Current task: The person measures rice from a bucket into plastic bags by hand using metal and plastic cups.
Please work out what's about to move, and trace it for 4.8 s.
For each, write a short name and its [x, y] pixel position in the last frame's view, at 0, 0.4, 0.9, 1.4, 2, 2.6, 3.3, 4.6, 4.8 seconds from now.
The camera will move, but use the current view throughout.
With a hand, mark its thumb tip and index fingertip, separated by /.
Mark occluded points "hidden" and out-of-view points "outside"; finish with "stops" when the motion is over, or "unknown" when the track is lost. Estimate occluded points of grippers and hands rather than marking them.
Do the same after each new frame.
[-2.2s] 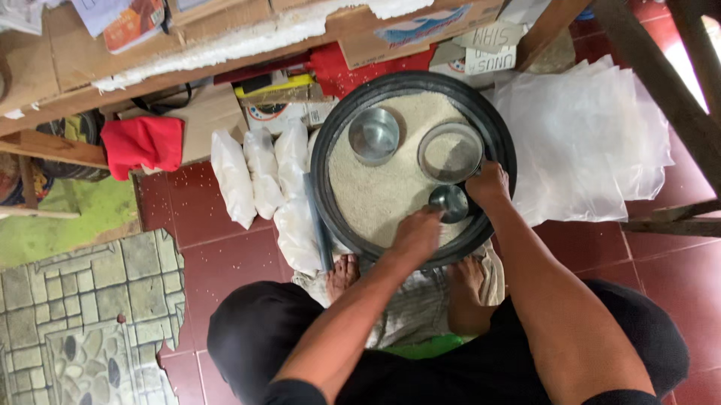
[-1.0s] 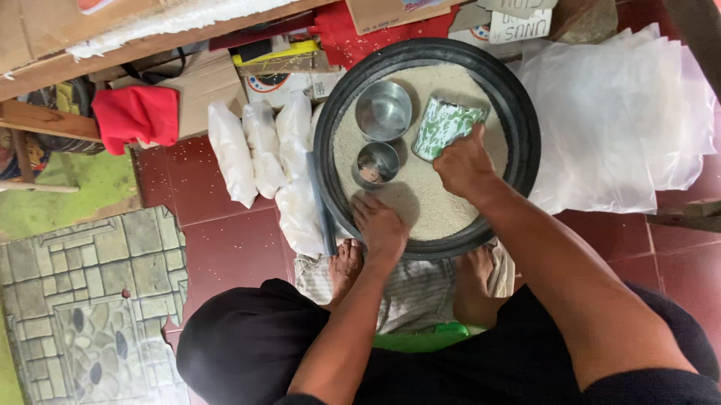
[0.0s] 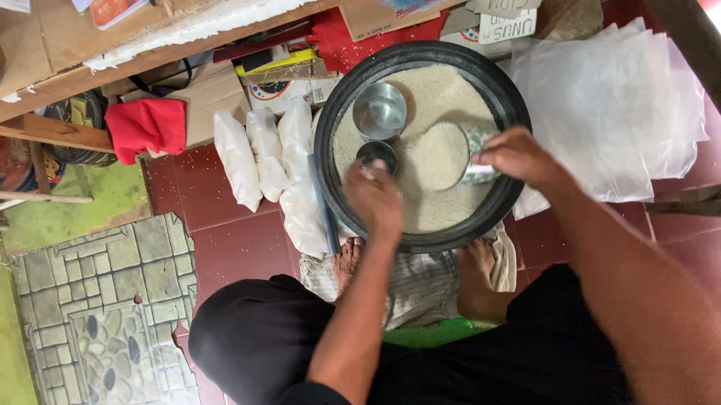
green and white enamel mug: [462, 154] [483, 129] [497, 135] [500, 129] [499, 126] [512, 122] [508, 118] [498, 105] [507, 103]
narrow dark gray measuring cup: [376, 158] [382, 172] [418, 176] [420, 177] [419, 182] stops
left hand: [382, 165]/[366, 166] [369, 178]/[363, 166] [420, 187]/[406, 177] [408, 184]/[399, 169] [370, 201]/[358, 188] [381, 211]/[363, 199] stops
right hand: [478, 161]/[478, 169] [506, 144]/[526, 162] [513, 153]/[519, 162] [510, 145]/[514, 151] [506, 151]/[507, 152] [514, 157]/[520, 163] [506, 158]/[521, 157] [490, 146]/[505, 144] [494, 146]/[514, 148]

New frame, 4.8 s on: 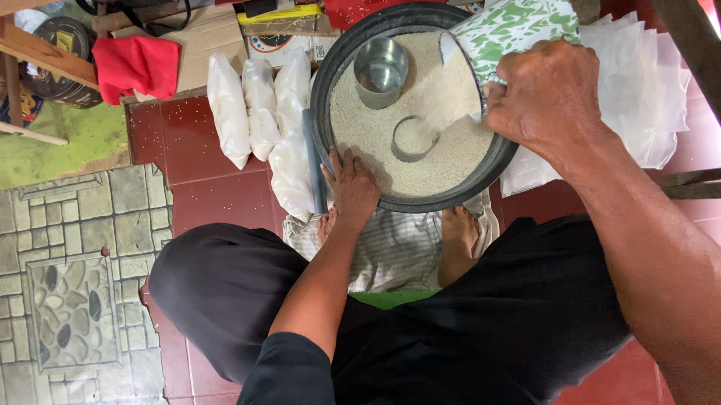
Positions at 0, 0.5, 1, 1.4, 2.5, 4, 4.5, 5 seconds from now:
green and white enamel mug: [509, 47] [494, 52] [500, 55] [470, 93] [455, 76] stops
gray plastic pipe: [314, 162] [314, 162] [314, 162] [312, 156] [375, 138] [426, 139] [396, 137] [324, 143]
left hand: [368, 171]/[357, 160] [366, 173]/[357, 161] [362, 174]/[357, 164] [339, 169]/[324, 153] [345, 170]/[348, 154] [388, 166]/[379, 146] [383, 140]/[386, 140] [329, 129]/[330, 134]
right hand: [493, 92]/[512, 93] [488, 90]/[502, 85] [499, 63]/[524, 49] [485, 91]/[488, 101] [403, 126]/[396, 106] [441, 156]/[430, 134] [414, 164]/[412, 140] [427, 117]/[426, 109]

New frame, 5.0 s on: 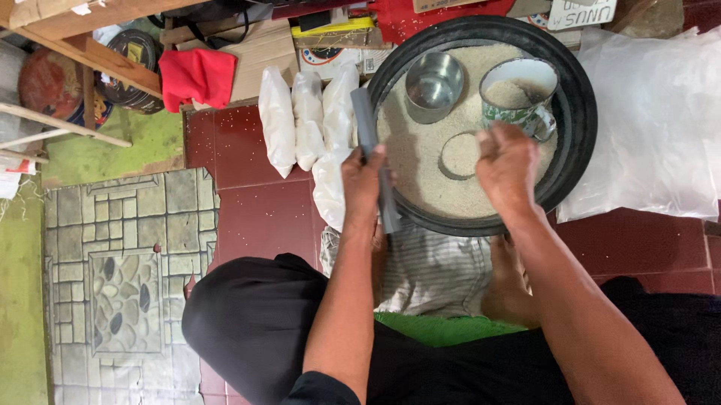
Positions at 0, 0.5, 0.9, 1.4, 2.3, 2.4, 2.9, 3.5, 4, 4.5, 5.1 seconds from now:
narrow dark gray measuring cup: [461, 156] [461, 156] [461, 155] [475, 152] [497, 146] [493, 145] [508, 150] [525, 127] [555, 98] [546, 91] [557, 64]
wide steel measuring cup: [434, 87] [434, 87] [434, 87] [426, 96] [446, 142] [446, 138] [444, 146] stops
gray plastic pipe: [375, 161] [343, 165] [352, 154] [354, 158] [357, 166] stops
left hand: [380, 147]/[381, 152] [344, 163]/[329, 153] [355, 141]/[342, 138] [404, 104]/[392, 85] [429, 134]/[420, 130] [464, 123]/[469, 138] [489, 128]/[495, 127] [317, 59]/[324, 67] [294, 108]/[300, 113] [283, 100]/[289, 103] [270, 97]/[276, 97]
right hand: [484, 138]/[483, 129] [471, 189]/[481, 166] [441, 176]/[476, 136] [454, 169]/[489, 131] [476, 174]/[510, 116] [473, 173]/[507, 115] [522, 150]/[523, 164] [522, 121]/[554, 109] [562, 82]/[578, 78] [549, 78]/[581, 57] [546, 58]/[581, 31]

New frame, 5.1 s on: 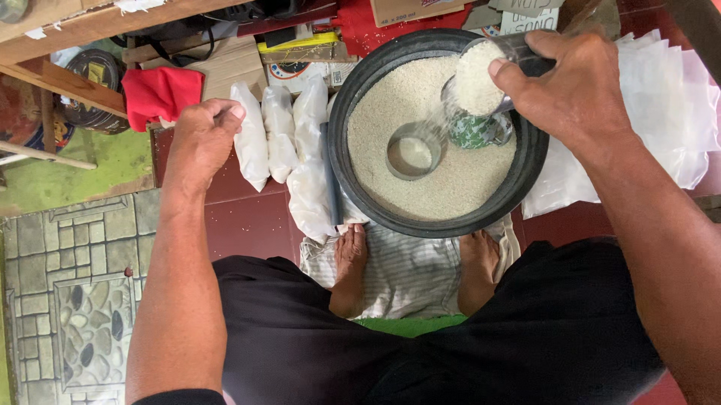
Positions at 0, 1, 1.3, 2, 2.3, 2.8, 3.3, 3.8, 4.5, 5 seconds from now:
narrow dark gray measuring cup: [507, 71] [517, 59] [516, 58] [514, 53] [517, 47] [506, 48] [503, 41] [505, 39] [500, 36] [497, 35]
right hand: [497, 66]/[526, 40] [494, 64]/[532, 61] [493, 68]/[525, 46] [484, 71]/[519, 34] [486, 73]/[520, 31] [478, 73]/[508, 32] [471, 73]/[506, 34] [470, 75]/[507, 24] [461, 77]/[500, 32] [455, 77]/[495, 32]

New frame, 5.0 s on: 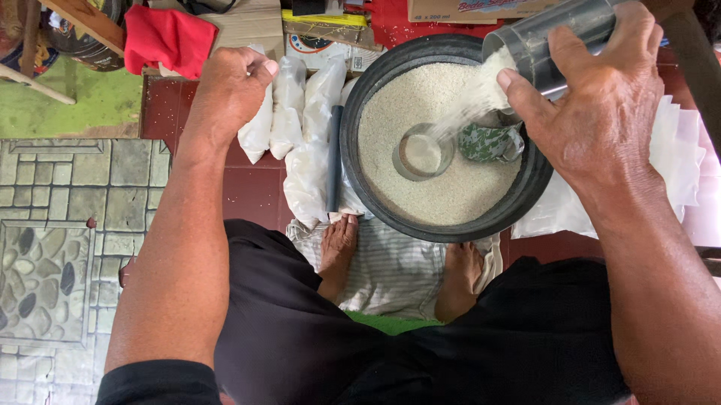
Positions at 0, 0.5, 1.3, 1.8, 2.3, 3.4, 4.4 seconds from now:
narrow dark gray measuring cup: [552, 47] [554, 51] [562, 50] [554, 47] [546, 47] [534, 50] [640, 39]
wide steel measuring cup: [424, 152] [424, 152] [424, 152] [424, 152] [424, 152] [424, 152] [417, 132]
left hand: [273, 65]/[273, 73] [270, 66]/[271, 73] [276, 65]/[275, 74] [280, 65]/[279, 71] [296, 58]/[290, 69] [320, 67]/[314, 78] [397, 127]/[394, 128]
right hand: [499, 81]/[550, 44] [498, 90]/[550, 46] [498, 84]/[559, 47] [495, 82]/[555, 42] [488, 86]/[548, 34] [478, 107]/[533, 57] [581, 72]/[644, 38]

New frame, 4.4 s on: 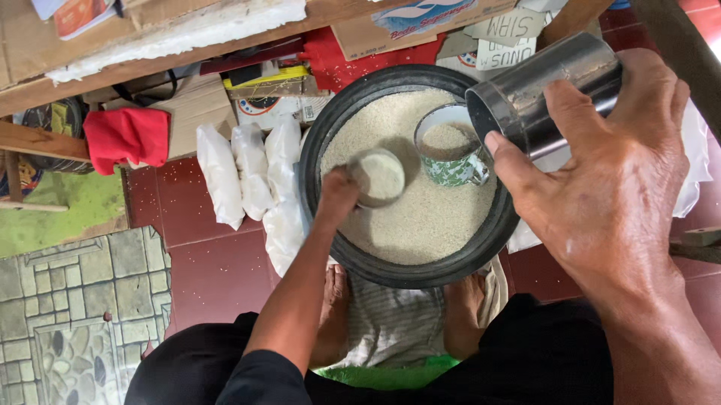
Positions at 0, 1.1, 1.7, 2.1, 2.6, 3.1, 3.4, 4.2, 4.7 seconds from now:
green and white enamel mug: [451, 145] [451, 145] [451, 145] [451, 145] [453, 144] [453, 148] [456, 157] [445, 208] [475, 191]
narrow dark gray measuring cup: [543, 97] [545, 101] [518, 126] [439, 179] [354, 193] [357, 195] [357, 195] [357, 195] [363, 200]
wide steel measuring cup: [376, 178] [382, 147] [381, 140] stops
left hand: [357, 175]/[357, 172] [359, 157]/[357, 145] [352, 148]/[354, 142] [411, 185]/[406, 161] [343, 210]/[342, 221] [373, 235]/[347, 219] [385, 242]/[360, 219] [382, 224]/[383, 225] [351, 204]/[344, 191]
right hand: [490, 140]/[547, 97] [499, 139]/[553, 89] [494, 157]/[516, 126] [438, 182]/[445, 163] [484, 172]/[498, 165] [470, 158]/[477, 177] [452, 192]/[454, 197] [460, 221]/[469, 218] [492, 201]/[541, 214]

